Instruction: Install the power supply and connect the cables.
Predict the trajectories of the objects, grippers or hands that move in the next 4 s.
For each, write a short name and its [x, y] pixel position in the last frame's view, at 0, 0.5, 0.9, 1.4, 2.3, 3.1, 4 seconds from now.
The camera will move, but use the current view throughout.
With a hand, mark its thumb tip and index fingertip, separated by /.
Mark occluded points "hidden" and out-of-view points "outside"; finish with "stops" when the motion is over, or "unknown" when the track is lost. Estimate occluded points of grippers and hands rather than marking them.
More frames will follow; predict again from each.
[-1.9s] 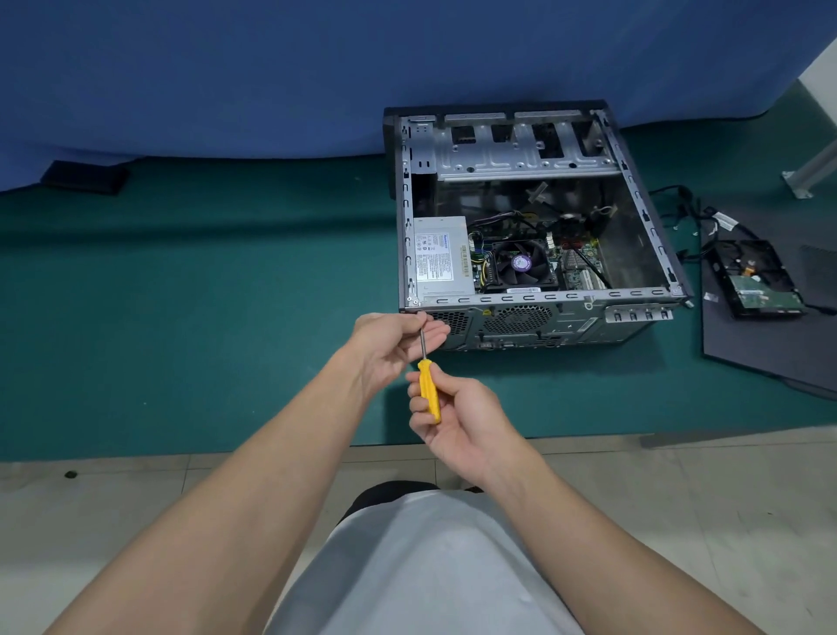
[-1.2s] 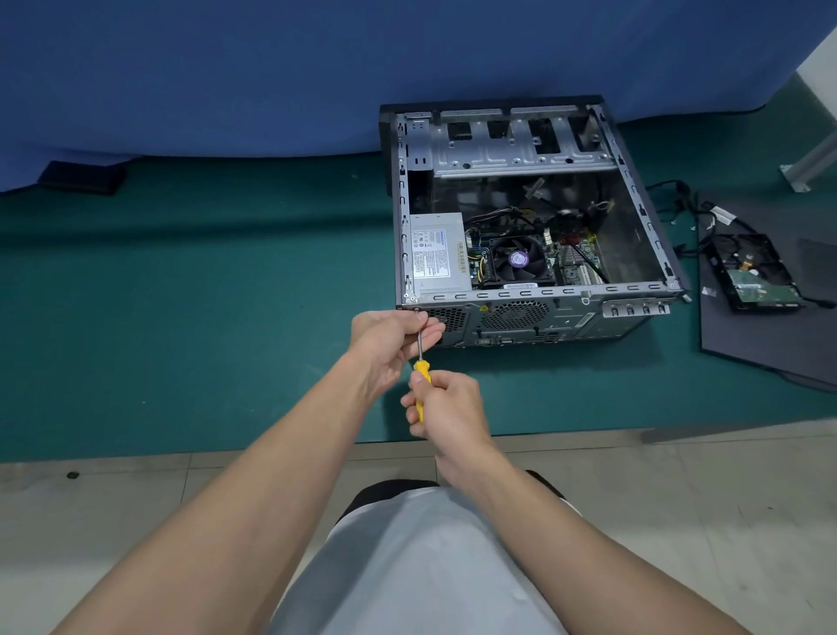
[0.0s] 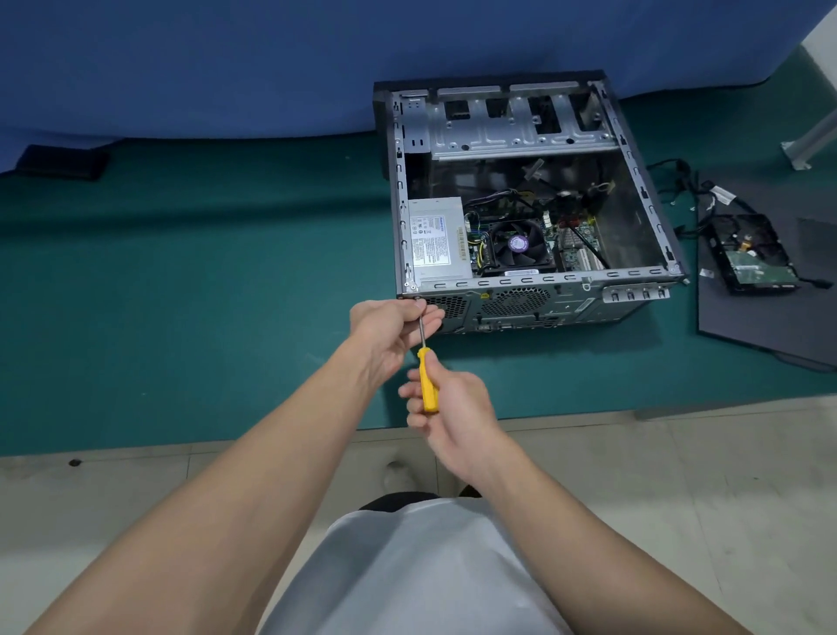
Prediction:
yellow-handled screwdriver: [426, 363] [428, 362] [419, 363] [418, 360] [429, 356] [427, 350] [435, 195]
left hand: [426, 313]/[427, 311] [428, 310]/[427, 310] [426, 310]/[426, 309] [425, 310]/[426, 310] [424, 287]/[426, 307] [413, 278]/[422, 311] [410, 207]/[393, 237]
right hand: [420, 355]/[409, 379] [416, 366]/[415, 384] [416, 360]/[401, 373] [418, 356]/[402, 371] [424, 349]/[416, 380] [427, 345]/[418, 368] [433, 171]/[442, 202]

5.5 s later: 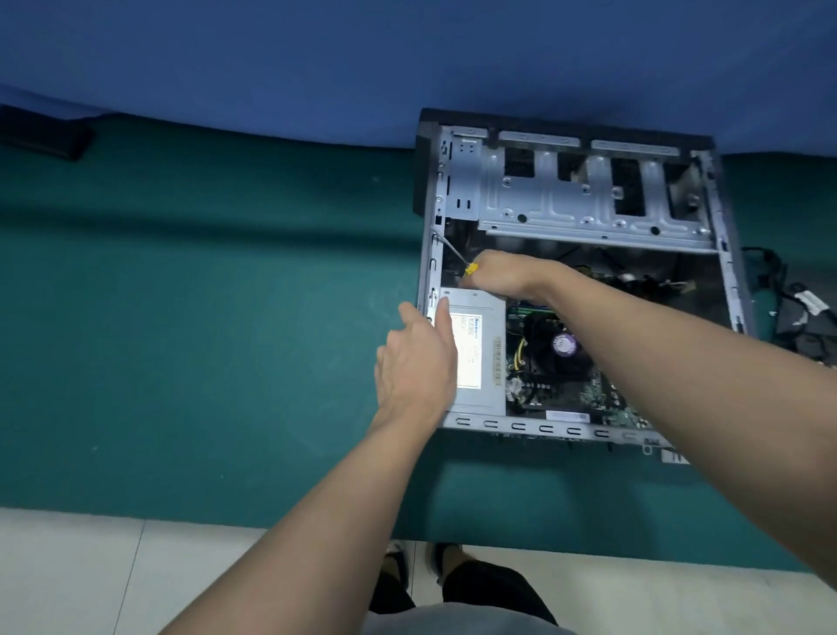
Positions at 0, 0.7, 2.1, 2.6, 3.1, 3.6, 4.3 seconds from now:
yellow-handled screwdriver: [469, 268] [771, 349] outside [802, 321] [712, 296] [821, 258] [719, 369]
small silver screw: hidden hidden [761, 302] [761, 302] [761, 302] [795, 257] [684, 364]
left hand: [442, 298]/[420, 326] [543, 330]/[505, 275] [730, 269]/[719, 211] [727, 269]/[718, 213] [726, 269]/[721, 210] [752, 264]/[728, 210] [655, 354]/[668, 349]
right hand: [462, 289]/[477, 297] [765, 340]/[756, 338] outside [803, 323]/[788, 313] [716, 301]/[718, 302] [772, 253]/[783, 262] [648, 353]/[649, 354]

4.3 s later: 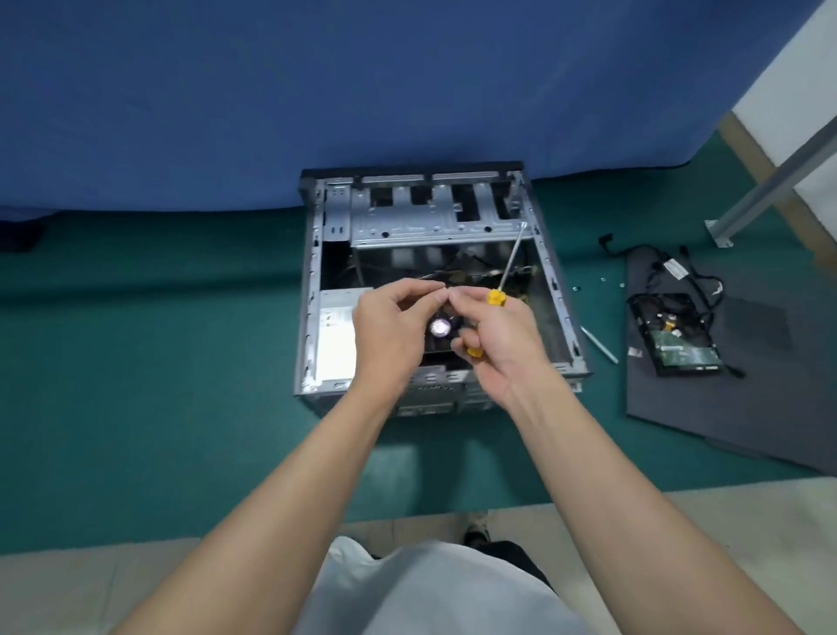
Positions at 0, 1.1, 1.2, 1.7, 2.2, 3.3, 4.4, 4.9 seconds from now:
yellow-handled screwdriver: [496, 299] [342, 442] [342, 441] [340, 438] [342, 434] [346, 474] [342, 473] [334, 479]
small silver screw: [447, 289] hidden hidden hidden hidden [327, 421] [325, 420] hidden
left hand: [445, 293]/[449, 287] [326, 439]/[330, 434] [326, 436]/[329, 432] [328, 431]/[330, 431] [330, 437]/[336, 429] [329, 429]/[339, 424] [329, 429]/[340, 425] [334, 425]/[334, 426]
right hand: [449, 297]/[447, 296] [333, 435]/[331, 430] [333, 433]/[332, 427] [337, 424]/[330, 419] [337, 430]/[337, 420] [343, 476]/[341, 467] [337, 477]/[335, 468] [333, 472]/[320, 484]

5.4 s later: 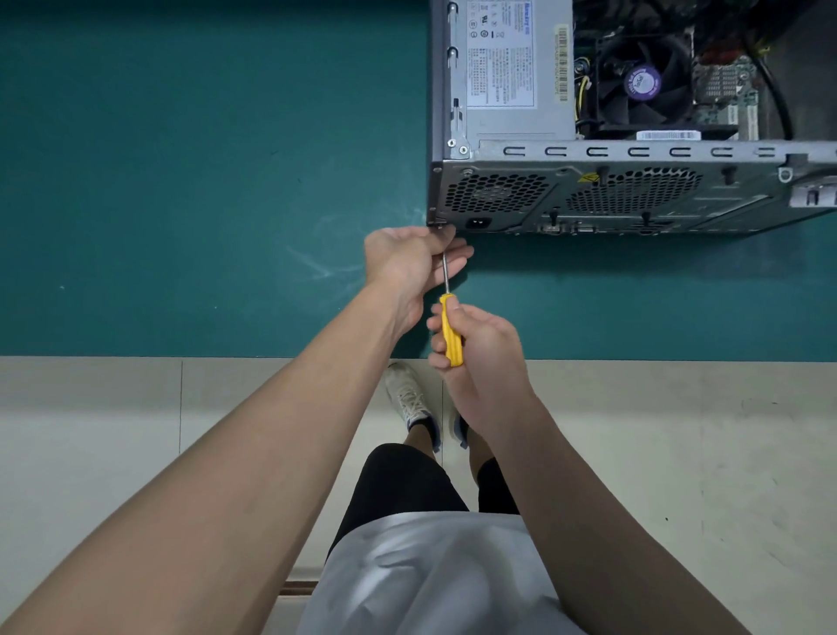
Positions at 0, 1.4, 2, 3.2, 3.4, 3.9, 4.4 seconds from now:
yellow-handled screwdriver: [449, 306] [444, 305] [450, 295] [456, 297] [445, 303] [444, 272] [488, 269]
left hand: [452, 234]/[450, 238] [440, 240]/[452, 241] [456, 242]/[449, 242] [448, 242]/[451, 243] [448, 242]/[449, 243] [448, 242]/[445, 243] [469, 214]/[444, 251]
right hand: [443, 305]/[428, 314] [438, 298]/[419, 308] [444, 299]/[431, 320] [448, 298]/[437, 327] [445, 299]/[428, 312] [443, 281]/[434, 313] [487, 279]/[477, 304]

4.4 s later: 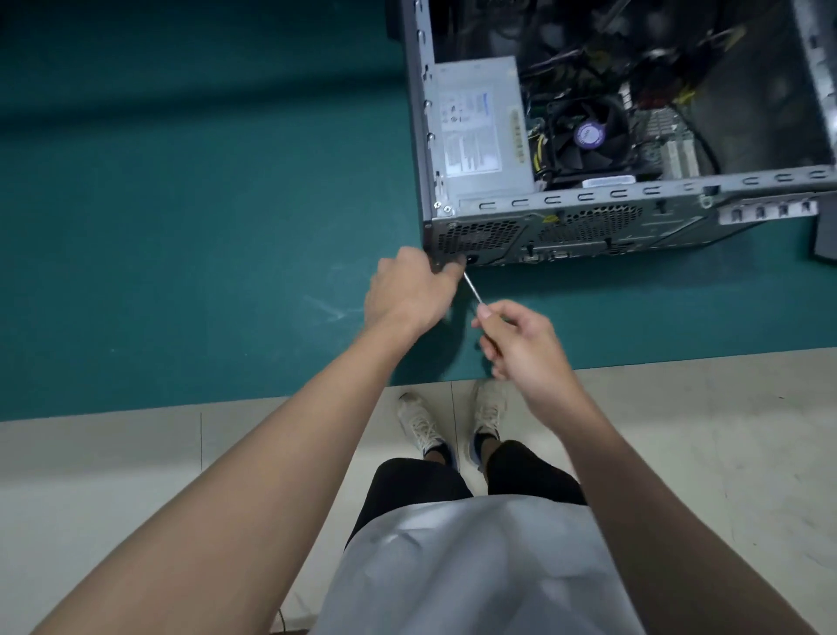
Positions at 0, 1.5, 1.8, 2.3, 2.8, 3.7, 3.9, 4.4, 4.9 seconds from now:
yellow-handled screwdriver: [479, 300] [771, 71] [756, 79] [756, 81] outside [781, 71] [689, 144] [634, 219] [570, 233]
small silver screw: hidden hidden hidden hidden [802, 40] [730, 37] [629, 134] [578, 210] hidden
left hand: [458, 255]/[440, 288] outside outside outside outside [721, 49]/[769, 24] [620, 137]/[653, 124] [566, 224]/[600, 207] [489, 228]/[512, 235]
right hand: [479, 308]/[473, 330] [775, 76]/[767, 80] [770, 82]/[758, 84] [763, 85]/[761, 91] [805, 42]/[805, 36] [701, 51]/[714, 62] [632, 137]/[625, 149] [585, 208]/[586, 223] [544, 228]/[539, 224]

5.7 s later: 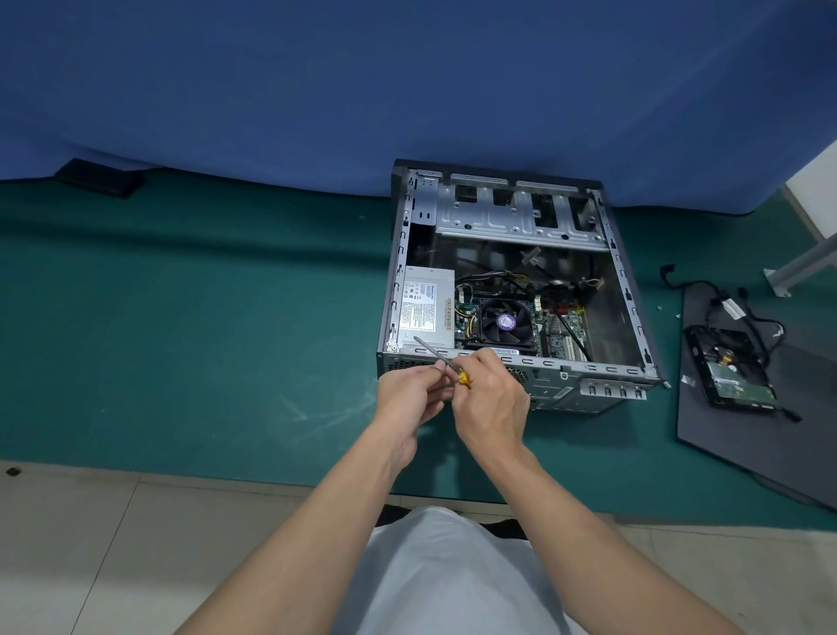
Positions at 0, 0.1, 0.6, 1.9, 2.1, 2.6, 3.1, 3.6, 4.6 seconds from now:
yellow-handled screwdriver: [462, 376] [461, 375] [461, 375] [469, 423] [462, 409] [459, 432] [454, 435] stops
left hand: [445, 367]/[456, 372] [444, 368]/[455, 373] [446, 354]/[457, 370] [446, 355]/[453, 373] [447, 354]/[453, 373] [456, 376]/[460, 377] [461, 373]/[460, 376] [458, 374]/[460, 377] [454, 375]/[462, 379]
right hand: [458, 374]/[451, 367] [458, 373]/[452, 369] [458, 373]/[456, 367] [459, 411]/[445, 423] [459, 410]/[444, 427] [449, 400]/[439, 422] [445, 403]/[437, 432] [439, 412]/[433, 433] [448, 412]/[430, 429]

